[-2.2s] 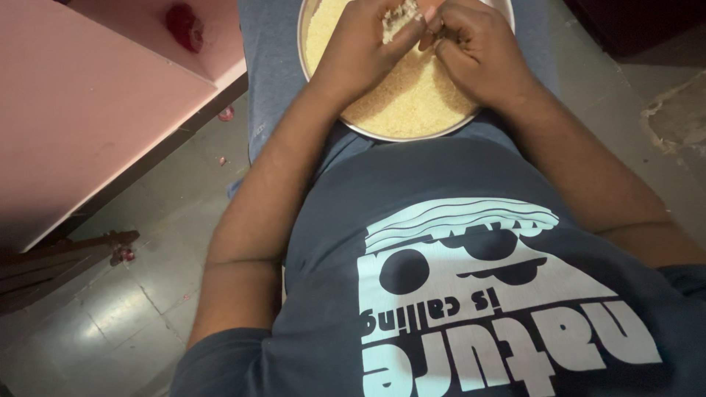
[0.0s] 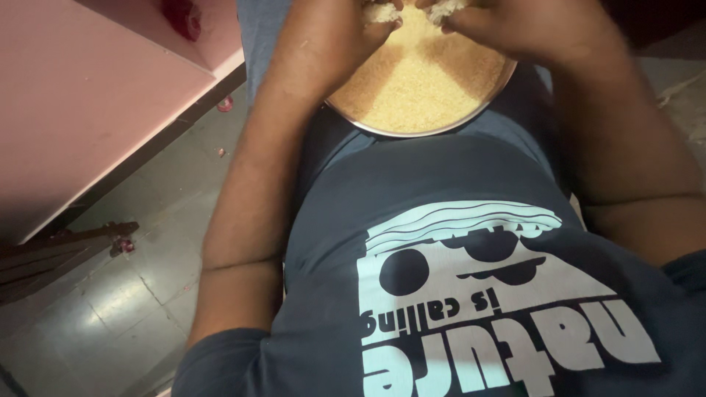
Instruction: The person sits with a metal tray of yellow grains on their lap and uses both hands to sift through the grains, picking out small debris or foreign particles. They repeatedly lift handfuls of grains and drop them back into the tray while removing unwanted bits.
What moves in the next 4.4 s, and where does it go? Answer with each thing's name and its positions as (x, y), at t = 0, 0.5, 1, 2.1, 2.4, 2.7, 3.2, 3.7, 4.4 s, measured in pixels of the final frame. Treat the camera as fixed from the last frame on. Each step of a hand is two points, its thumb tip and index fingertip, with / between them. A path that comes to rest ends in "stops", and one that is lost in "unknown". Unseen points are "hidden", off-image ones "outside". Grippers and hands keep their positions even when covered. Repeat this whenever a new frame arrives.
yellow rice grains: hidden (416, 62) (415, 71) (410, 56) (413, 43) (414, 39) (414, 72) (410, 66) (414, 46)

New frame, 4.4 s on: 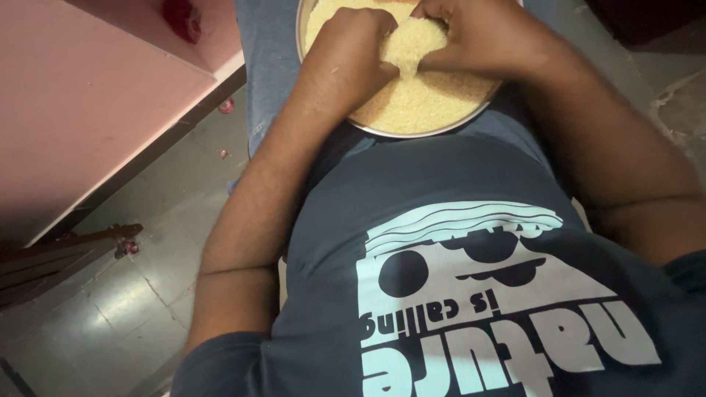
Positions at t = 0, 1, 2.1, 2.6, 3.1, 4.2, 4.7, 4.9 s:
yellow rice grains: (413, 44) (412, 69) (407, 34) (416, 66) (419, 71) (407, 42) (416, 64) (415, 70)
left hand: (390, 66)/(388, 30) (359, 57)/(347, 31) (385, 51)/(383, 18) (360, 27)/(346, 23) (356, 52)/(347, 21) (387, 66)/(383, 32) (362, 31)/(357, 20) (357, 38)/(353, 27)
right hand: (422, 68)/(412, 24) (468, 31)/(488, 16) (422, 55)/(418, 13) unknown

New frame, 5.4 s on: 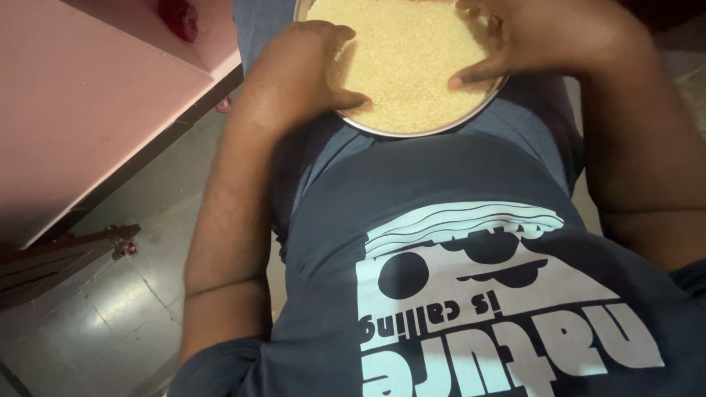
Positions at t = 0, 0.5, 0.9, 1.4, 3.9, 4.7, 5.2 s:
yellow rice grains: (408, 66) (401, 63) (403, 42) (410, 67) (410, 67) (399, 59) (397, 33)
left hand: (361, 100)/(346, 37) (378, 76)/(377, 43) (379, 60)/(377, 25) (354, 39)/(345, 28) (369, 69)/(360, 27) (377, 78)/(377, 39) (364, 35)/(362, 8)
right hand: (463, 85)/(478, 15) (421, 86)/(414, 25) (413, 66)/(404, 25) (453, 22)/(437, 7) (461, 39)/(478, 12) (415, 87)/(406, 22) (428, 31)/(445, 5)

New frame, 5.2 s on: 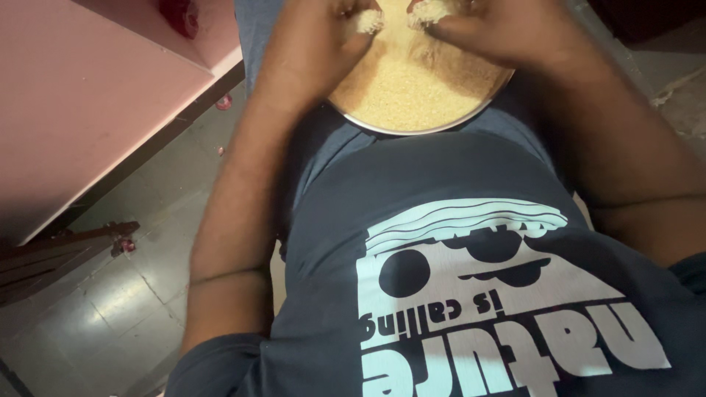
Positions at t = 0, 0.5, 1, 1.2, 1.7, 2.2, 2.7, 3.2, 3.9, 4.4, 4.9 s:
yellow rice grains: (402, 31) (413, 66) (406, 65) (399, 63) (403, 34) (416, 68) (408, 68) (407, 48) (414, 68) (414, 68) (404, 62)
left hand: (369, 32)/(367, 5) (362, 42)/(357, 25) (369, 108)/(355, 37) (372, 89)/(365, 38) (382, 50)/(386, 17) (382, 58)/(372, 20) (377, 109)/(363, 52) (387, 71)/(383, 40) (374, 45)/(371, 31) (378, 97)/(364, 41) (383, 79)/(383, 44)
right hand: (432, 30)/(449, 4) (468, 22)/(477, 3) (443, 102)/(455, 29) (424, 94)/(423, 28) (426, 49)/(417, 14) (456, 29)/(463, 3) (438, 100)/(444, 26) (418, 73)/(409, 24) (463, 24)/(454, 9) (453, 98)/(458, 16) (419, 83)/(414, 33)

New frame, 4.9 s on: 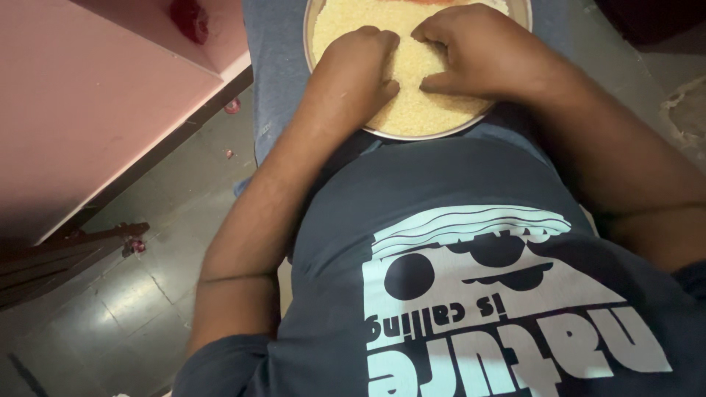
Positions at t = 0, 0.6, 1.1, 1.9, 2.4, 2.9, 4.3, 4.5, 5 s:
yellow rice grains: (413, 66) (422, 43) (425, 73) (420, 58) (424, 64) (426, 75) (411, 39) (416, 59) (416, 65)
left hand: (391, 83)/(391, 48) (391, 51)/(403, 21) (391, 88)/(386, 41) (396, 75)/(398, 44) (390, 38)/(391, 28) (368, 45)/(365, 38) (377, 46)/(380, 24) (360, 29)/(360, 14) (374, 52)/(371, 37)
right hand: (427, 87)/(422, 37) (452, 37)/(435, 20) (461, 73)/(467, 18) (429, 80)/(422, 33) (462, 27)/(450, 15) (489, 24)/(488, 15) (436, 51)/(426, 22) (452, 22)/(463, 3) (455, 48)/(447, 39)

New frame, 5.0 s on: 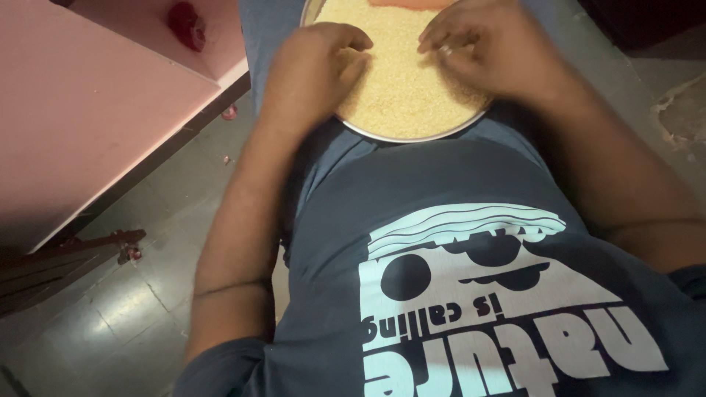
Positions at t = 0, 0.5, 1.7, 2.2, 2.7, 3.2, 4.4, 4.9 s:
yellow rice grains: (404, 77) (404, 77) (404, 77) (404, 77) (404, 77) (404, 77) (403, 68) (407, 45)
left hand: (364, 60)/(361, 46) (380, 64)/(379, 26) (373, 71)/(378, 28) (375, 69)/(372, 28) (376, 67)/(374, 22) (377, 66)/(375, 21) (374, 93)/(374, 39) (389, 64)/(387, 32)
right hand: (443, 56)/(435, 47) (439, 58)/(431, 47) (436, 57)/(436, 43) (426, 63)/(431, 41) (427, 59)/(433, 36) (430, 52)/(436, 37) (428, 91)/(426, 35) (416, 61)/(409, 29)

